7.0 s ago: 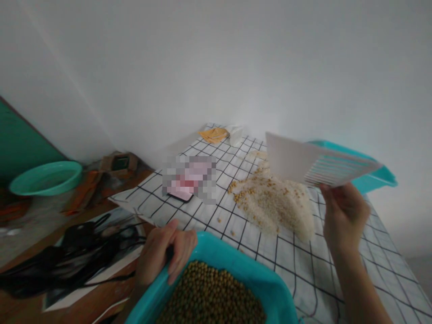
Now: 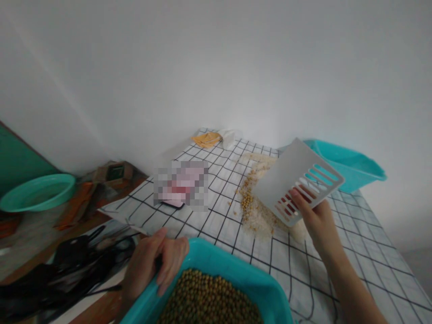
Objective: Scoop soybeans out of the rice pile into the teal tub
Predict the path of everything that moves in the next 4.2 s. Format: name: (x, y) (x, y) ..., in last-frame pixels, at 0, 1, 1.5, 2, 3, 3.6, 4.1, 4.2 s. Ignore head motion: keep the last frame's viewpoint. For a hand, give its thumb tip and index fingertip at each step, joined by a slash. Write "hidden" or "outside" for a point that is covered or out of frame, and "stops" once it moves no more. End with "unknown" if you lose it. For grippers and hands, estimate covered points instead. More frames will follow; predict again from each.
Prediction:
white slotted plastic scraper: (297, 181) (271, 190) (259, 202) (250, 213) (261, 218) (271, 221) (276, 222) (272, 224)
right hand: (289, 191)/(286, 192) (266, 209)/(261, 202) (258, 216)/(254, 214) (255, 220)/(261, 235) (264, 228)/(268, 236) (278, 228)/(282, 236) (285, 234)/(288, 243) (282, 232)/(282, 241)

